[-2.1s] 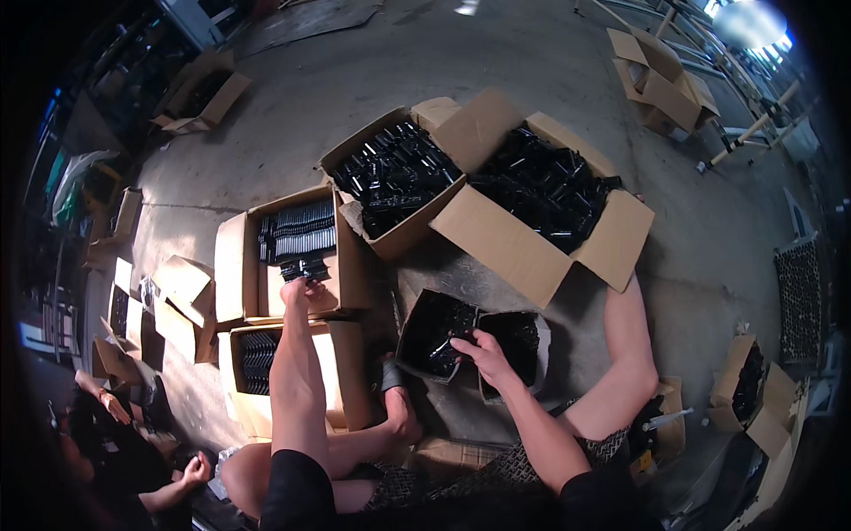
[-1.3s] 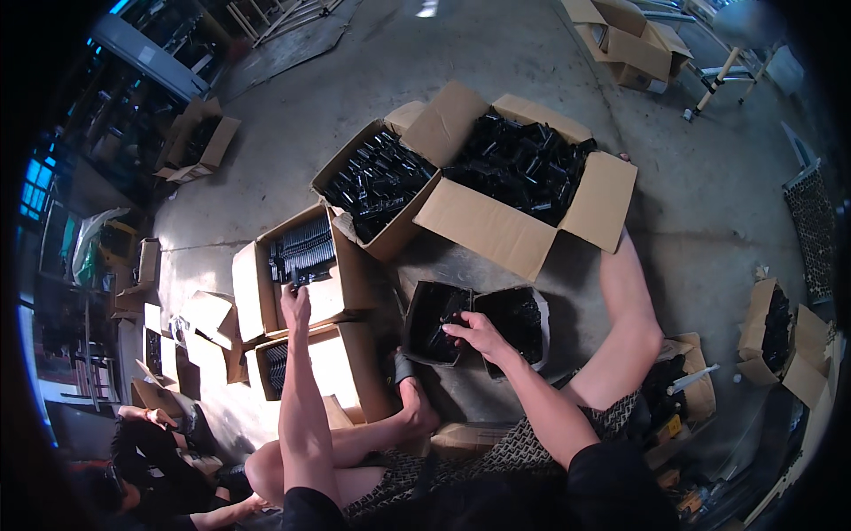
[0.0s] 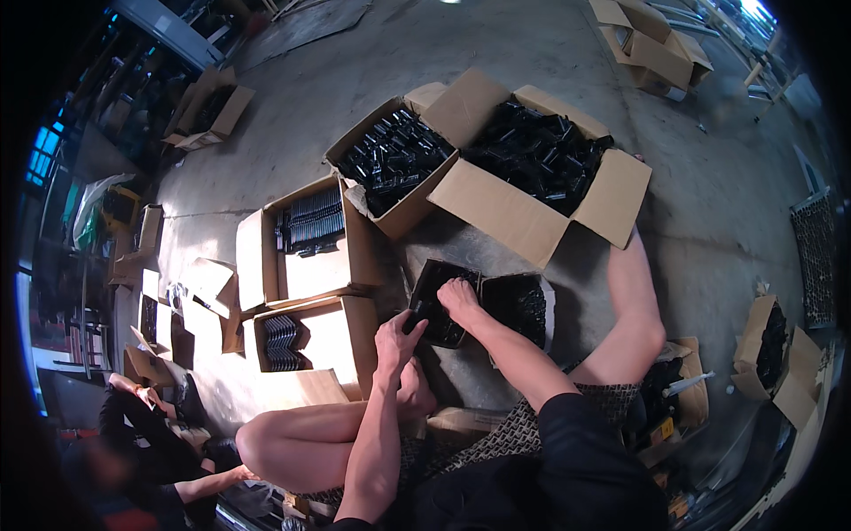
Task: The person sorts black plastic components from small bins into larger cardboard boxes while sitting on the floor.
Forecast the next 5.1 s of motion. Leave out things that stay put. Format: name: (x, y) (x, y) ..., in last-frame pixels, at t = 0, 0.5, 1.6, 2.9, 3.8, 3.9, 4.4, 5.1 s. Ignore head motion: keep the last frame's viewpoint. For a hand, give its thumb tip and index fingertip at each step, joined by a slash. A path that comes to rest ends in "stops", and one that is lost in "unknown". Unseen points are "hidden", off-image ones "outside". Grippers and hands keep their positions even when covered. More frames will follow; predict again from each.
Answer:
black metal bracket half: (415, 319) (429, 318) (420, 297) (427, 312) (433, 298) (435, 296) stops
black metal bracket half: (419, 315) (431, 317) (427, 294) (431, 311) (436, 297) (438, 295) stops
left hand: (425, 323)/(410, 313) (436, 328)/(426, 317) (421, 304)/(412, 289) (417, 306)/(427, 308) (435, 304)/(433, 298) (437, 305)/(434, 298) (441, 305)/(433, 296) (435, 303)/(427, 295)
right hand: (455, 301)/(451, 293) (439, 302)/(436, 293) (439, 313)/(432, 297) (503, 297)/(509, 287) (469, 298)/(466, 291) (464, 301)/(460, 293) (457, 310)/(451, 304) (450, 305)/(447, 298)

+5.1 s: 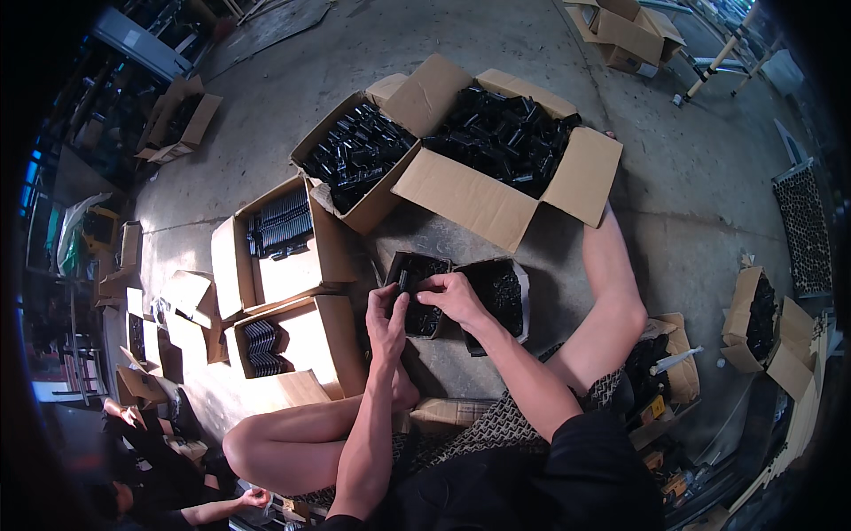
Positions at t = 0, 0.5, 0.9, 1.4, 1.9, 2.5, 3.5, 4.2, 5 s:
left hand: (405, 296)/(397, 289) (401, 294)/(394, 287) (399, 294)/(393, 287) (399, 293)/(393, 286) (399, 294)/(394, 287) (391, 292)/(389, 291) (388, 301)/(374, 284) (393, 309)/(383, 290) (390, 298)/(381, 281)
right hand: (421, 297)/(418, 290) (416, 290)/(417, 286) (413, 290)/(413, 281) (413, 292)/(413, 282) (412, 289)/(412, 285) (405, 292)/(412, 294) (414, 294)/(413, 286) (408, 279)/(407, 270) (422, 281)/(420, 264)

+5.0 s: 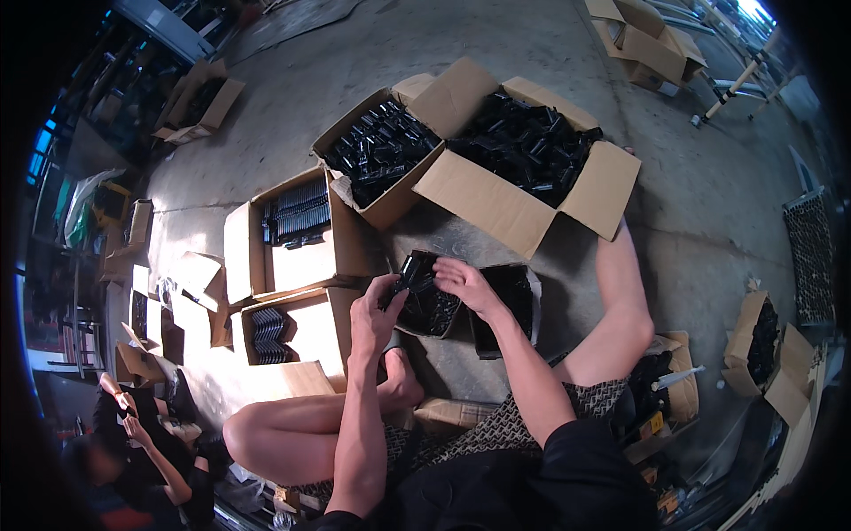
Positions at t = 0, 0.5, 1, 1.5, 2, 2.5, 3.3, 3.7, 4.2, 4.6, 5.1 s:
black metal bracket half: (410, 276) (413, 273) (416, 276) (411, 308) (415, 299) (416, 277) stops
black metal bracket half: (415, 273) (417, 272) (420, 273) (416, 309) (420, 301) (420, 276) stops
left hand: (404, 294)/(396, 278) (400, 289)/(396, 274) (408, 290)/(402, 275) (404, 293)/(405, 292) (412, 296)/(409, 292) (415, 292)/(407, 287) stops
right hand: (437, 281)/(435, 264) (424, 290)/(412, 280) (420, 288)/(410, 279) (485, 296)/(489, 281) (482, 292)/(484, 288) (430, 292)/(431, 284) (425, 287)/(428, 286) (425, 288)/(431, 283) (426, 283)/(427, 282) stops

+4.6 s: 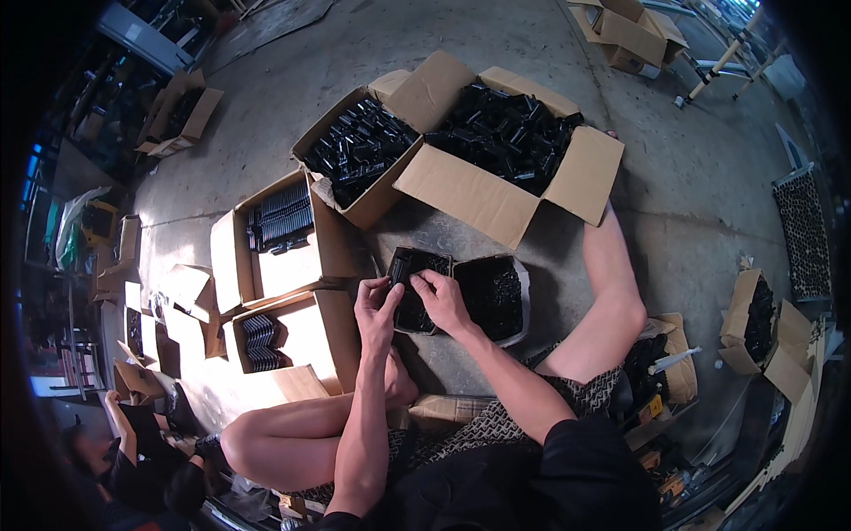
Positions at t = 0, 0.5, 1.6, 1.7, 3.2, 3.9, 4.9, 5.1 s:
black metal bracket half: (399, 271) (399, 272) (400, 272) (397, 271) (415, 271) (549, 128) hidden hidden
black metal bracket half: (402, 269) (401, 271) (403, 271) (399, 270) (419, 270) (552, 123) hidden hidden
left hand: (398, 287)/(389, 281) (399, 289)/(389, 282) (398, 287)/(389, 281) (397, 287)/(389, 280) (405, 283)/(401, 279) (427, 288)/(433, 275) (586, 186)/(559, 152) (594, 173)/(560, 130)
right hand: (412, 278)/(414, 279) (410, 277)/(412, 279) (410, 279)/(415, 279) (410, 280)/(414, 279) (415, 290)/(418, 288) (554, 135)/(551, 140) (446, 344)/(442, 328) (453, 334)/(448, 313)

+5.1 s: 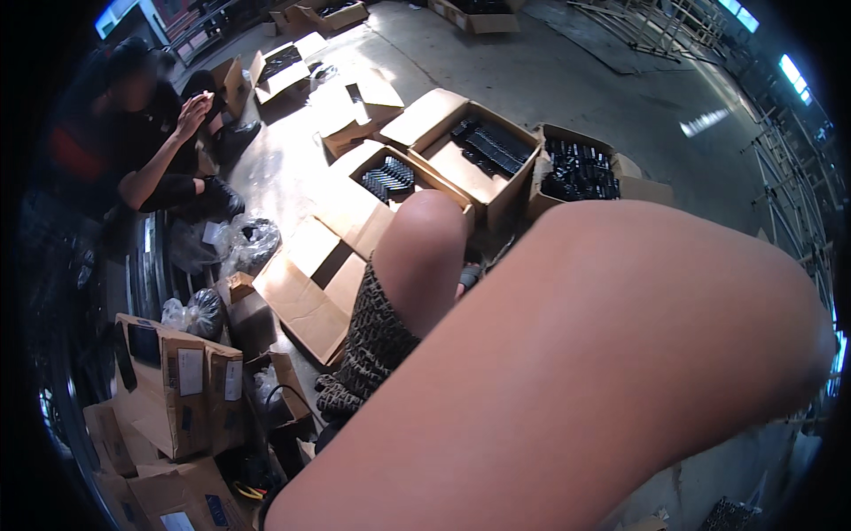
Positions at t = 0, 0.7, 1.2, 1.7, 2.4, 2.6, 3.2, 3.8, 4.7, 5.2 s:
open cardboard box of angled brackets: (396, 190) (396, 190) (386, 211) (386, 199) (390, 206) (386, 200) (360, 188) (377, 204) (387, 209) (386, 209)
closed cardboard box: (319, 281) (319, 281) (319, 281) (319, 281) (325, 290) (318, 284) (309, 298) (307, 276) stops
left hand: (710, 316)/(711, 288) (478, 183)/(475, 171) (360, 256)/(353, 260) (330, 281)/(327, 278) (394, 294)/(383, 275) (394, 298)/(390, 286) (367, 332)/(374, 323) (315, 208)/(302, 199) (324, 238)/(315, 247) (324, 247)/(311, 261)
right hand: (528, 328)/(534, 315) (542, 358)/(548, 354) (538, 370)/(543, 367) (504, 309)/(509, 307) (400, 275)/(411, 272) (395, 277)/(407, 272) (386, 284)/(382, 270) (371, 293)/(368, 283) (389, 283)/(392, 255) (384, 291)/(381, 262)

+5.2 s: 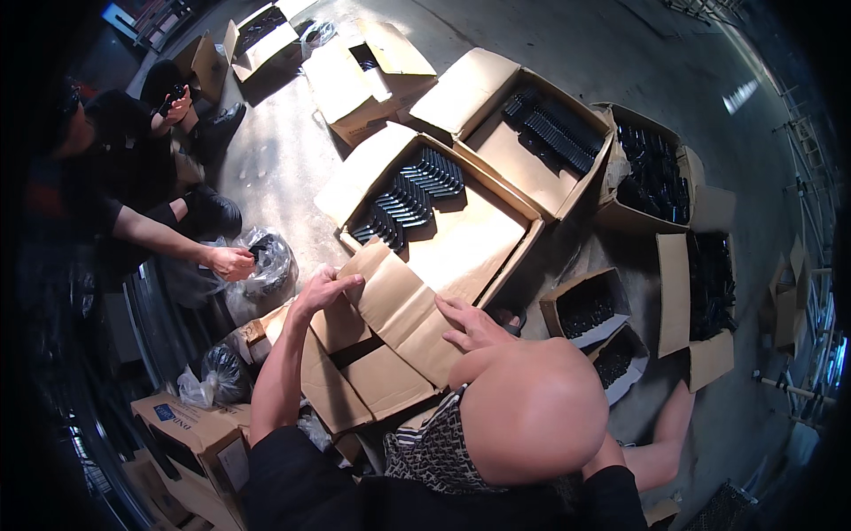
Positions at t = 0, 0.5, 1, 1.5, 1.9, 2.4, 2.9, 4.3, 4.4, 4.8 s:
black angled metal bracket: hidden hidden hidden hidden hidden hidden (407, 214) (667, 241) (650, 247) (592, 309)
black metal bracket half: hidden hidden hidden hidden hidden hidden hidden hidden (682, 234) (599, 319)
left hand: (358, 280)/(343, 297) (348, 285)/(336, 302) (340, 241)/(330, 258) (366, 302)/(360, 329) (389, 288)/(390, 303) (401, 261)/(391, 277) (409, 224)/(404, 210) (666, 241)/(671, 236) (655, 253)/(662, 247) (585, 319)/(600, 296)
right hand: (445, 337)/(437, 299) (421, 355)/(424, 311) (411, 340)/(406, 306) (498, 299)/(499, 301) (465, 296)/(483, 298) (502, 307)/(506, 305) (529, 337)/(531, 331) (676, 221)/(669, 222) (666, 239)/(659, 248) (591, 325)/(593, 325)

